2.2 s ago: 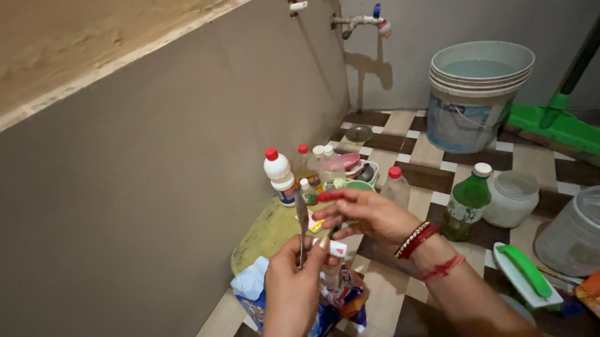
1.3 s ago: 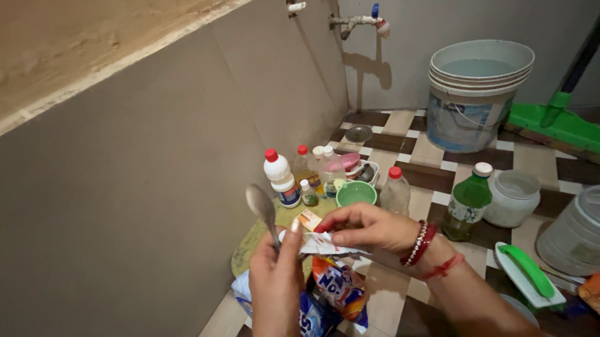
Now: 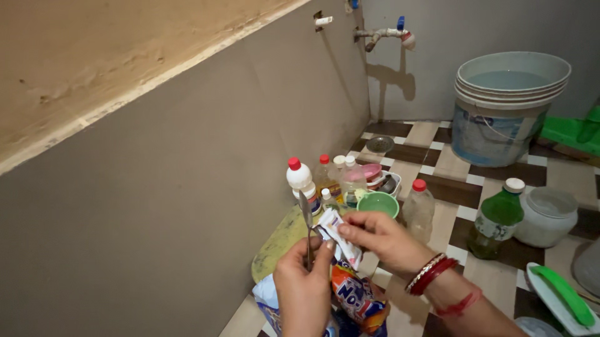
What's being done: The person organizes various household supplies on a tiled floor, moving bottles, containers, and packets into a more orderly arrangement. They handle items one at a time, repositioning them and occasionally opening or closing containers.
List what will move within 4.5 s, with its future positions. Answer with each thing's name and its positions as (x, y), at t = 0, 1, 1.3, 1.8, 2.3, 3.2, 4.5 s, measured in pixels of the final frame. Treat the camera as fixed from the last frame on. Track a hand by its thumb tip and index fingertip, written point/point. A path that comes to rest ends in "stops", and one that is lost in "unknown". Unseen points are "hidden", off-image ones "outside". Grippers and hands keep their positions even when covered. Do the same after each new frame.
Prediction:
metal spoon: (307, 225) (253, 239) (249, 246) (257, 250) (259, 253) (246, 266) (279, 223)
strip of white sachets: (339, 238) (290, 275) (283, 276) (288, 270) (312, 246) (324, 222) (324, 222)
green and white scrub brush: (564, 298) (564, 298) (564, 298) (564, 298) (564, 298) (564, 298) (594, 275)
left hand: (330, 242)/(329, 244) (279, 254)/(276, 266) (271, 260)/(269, 266) (275, 267)/(269, 262) (275, 271)/(270, 266) (268, 284)/(265, 282) (306, 239)/(309, 240)
right hand: (342, 230)/(332, 229) (289, 269)/(283, 268) (284, 270)/(286, 264) (296, 268)/(297, 257) (319, 246)/(319, 238) (354, 226)/(355, 221) (599, 253)/(593, 254)

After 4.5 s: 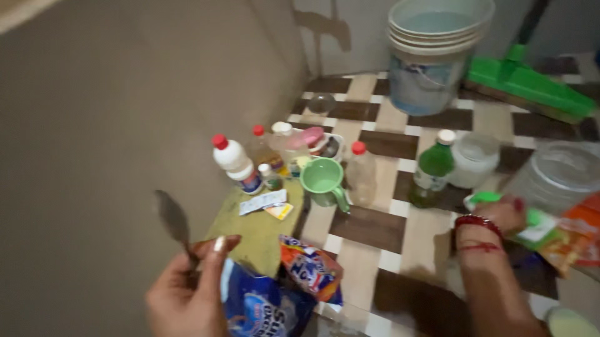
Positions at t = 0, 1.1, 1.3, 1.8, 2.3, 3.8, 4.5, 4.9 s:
metal spoon: (180, 232) (93, 314) (97, 318) (144, 270) (192, 222) (164, 237) (102, 282) (76, 325)
green and white scrub brush: (514, 215) (209, 217) (215, 222) stops
green bottle with white cap: (432, 170) (432, 170) (432, 170) (432, 170) (432, 170) (409, 174) (166, 217) (104, 292)
left hand: (219, 245)/(224, 244) (129, 320)/(142, 320) (132, 322)/(145, 319) (178, 287)/(188, 285) (240, 246)/(249, 244) (196, 249)/(193, 258) (134, 292)/(141, 287) (114, 326)/(131, 320)
right hand: (518, 191)/(513, 192) (216, 204)/(213, 206) (222, 205)/(220, 205) (326, 206)/(319, 207) (442, 210)/(427, 206) (405, 141)/(430, 129) (168, 196)/(177, 166) (104, 310)/(107, 277)

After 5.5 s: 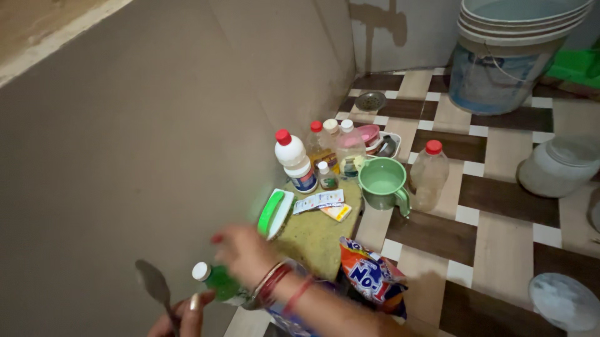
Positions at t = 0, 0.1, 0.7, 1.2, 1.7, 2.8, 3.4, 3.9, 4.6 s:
metal spoon: (159, 292) (163, 284) (201, 244) (212, 240) (121, 275) (122, 302) (193, 251) (193, 239) (314, 225)
clear empty bottle with red cap: (428, 175) (428, 175) (425, 172) (433, 153) (285, 216) outside (216, 323) stops
left hand: (193, 302)/(202, 300) (197, 300)/(206, 295) (235, 260)/(244, 257) (245, 253)/(253, 254) (170, 273)/(179, 271) (163, 307)/(170, 304) (207, 271)/(218, 259) (208, 254)/(232, 232) (334, 234)/(349, 209)
right hand: (219, 256)/(218, 243) (273, 190)/(268, 185) (431, 158)/(436, 137) (444, 123)/(458, 105) (332, 167)/(335, 131) outside/(189, 316) (234, 275)/(220, 272) (274, 257)/(273, 245) (445, 201)/(443, 227)

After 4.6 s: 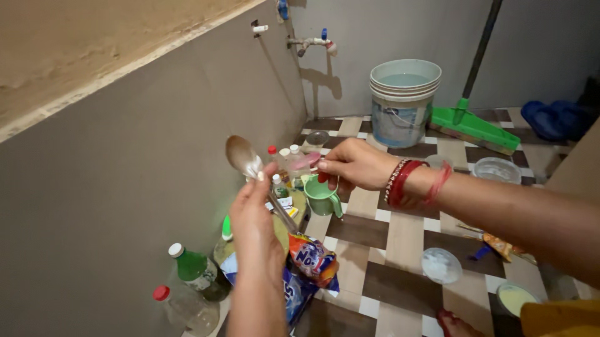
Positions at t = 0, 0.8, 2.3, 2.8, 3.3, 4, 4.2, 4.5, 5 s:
metal spoon: (254, 172) (256, 223) (286, 255) (291, 245) (290, 243) (296, 241) (294, 242) (290, 243) (288, 242)
left hand: (263, 175)/(272, 166) (265, 231)/(274, 229) (303, 251)/(300, 255) (308, 238)/(303, 252) (307, 244)/(305, 251) (309, 247)/(308, 250) (307, 248)/(304, 251) stops
right hand: (320, 164)/(325, 181) (324, 256)/(323, 243) (321, 237)/(317, 237) (326, 240)/(322, 238) (314, 233)/(319, 233) (319, 236)/(323, 236) (319, 236)/(323, 235) (318, 234)/(320, 233) (315, 242)/(308, 239)

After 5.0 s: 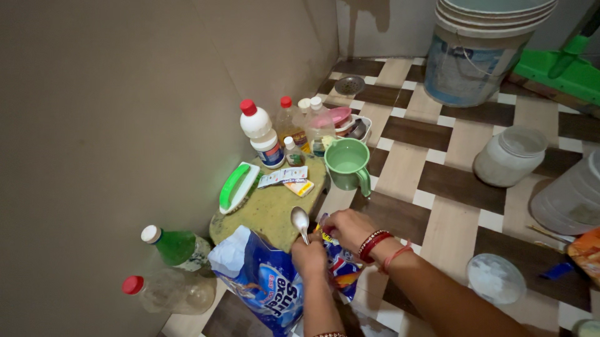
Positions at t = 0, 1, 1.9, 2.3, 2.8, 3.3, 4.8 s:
metal spoon: (302, 225) (316, 224) (328, 237) (321, 237) (328, 229) hidden (351, 222)
orange and blue No.1 powder packet: (340, 258) (345, 254) (350, 262) (347, 264) (349, 262) (350, 258) (356, 261)
left hand: (319, 233)/(316, 238) (330, 231)/(326, 234) (337, 254)/(331, 256) (333, 254)/(327, 253) (338, 239)/(331, 234) (343, 241)/(330, 229) (342, 235)/(334, 233)
right hand: (335, 235)/(326, 230) (345, 233)/(340, 229) (343, 238)/(338, 219) (348, 243)/(344, 228) (347, 237)/(344, 231) (349, 237)/(347, 231) (358, 241)/(350, 239)

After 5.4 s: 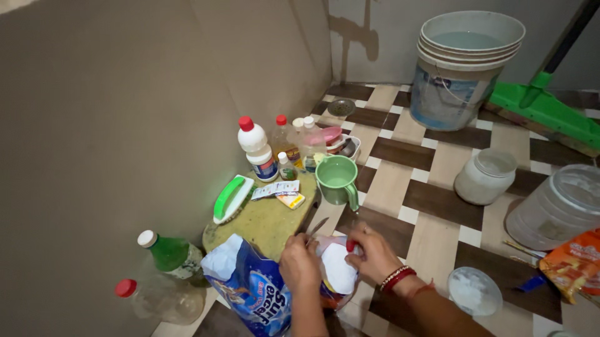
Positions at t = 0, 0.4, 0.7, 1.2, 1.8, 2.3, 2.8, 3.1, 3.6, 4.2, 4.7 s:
metal spoon: (315, 229) (318, 231) (313, 229) (308, 235) (299, 230) (326, 194) (335, 98) (282, 207) (301, 205) (293, 201) (292, 198)
orange and blue No.1 powder packet: (337, 271) (339, 267) (339, 268) (334, 263) (346, 258) stops
small white open jar: (485, 177) (485, 177) (485, 177) (485, 177) (485, 177) (485, 177) (485, 177) (485, 177) (485, 177) (476, 179) (458, 193)
left hand: (315, 241)/(308, 240) (316, 244)/(308, 244) (313, 247)/(308, 246) (312, 258)/(301, 259) (306, 242)/(295, 248) (340, 206)/(339, 216) (348, 124)/(345, 132) (299, 219)/(310, 217) (319, 212)/(324, 231) (311, 206)/(315, 221) (315, 207)/(313, 207)
right hand: (347, 257)/(352, 246) (358, 262)/(371, 262) (358, 251)/(369, 251) (352, 233)/(361, 231) (389, 229)/(379, 248) (402, 199)/(382, 214) (438, 178)/(431, 173) (458, 158)/(455, 161) (468, 169)/(463, 170) (471, 167)/(489, 155) (459, 188)/(464, 187)

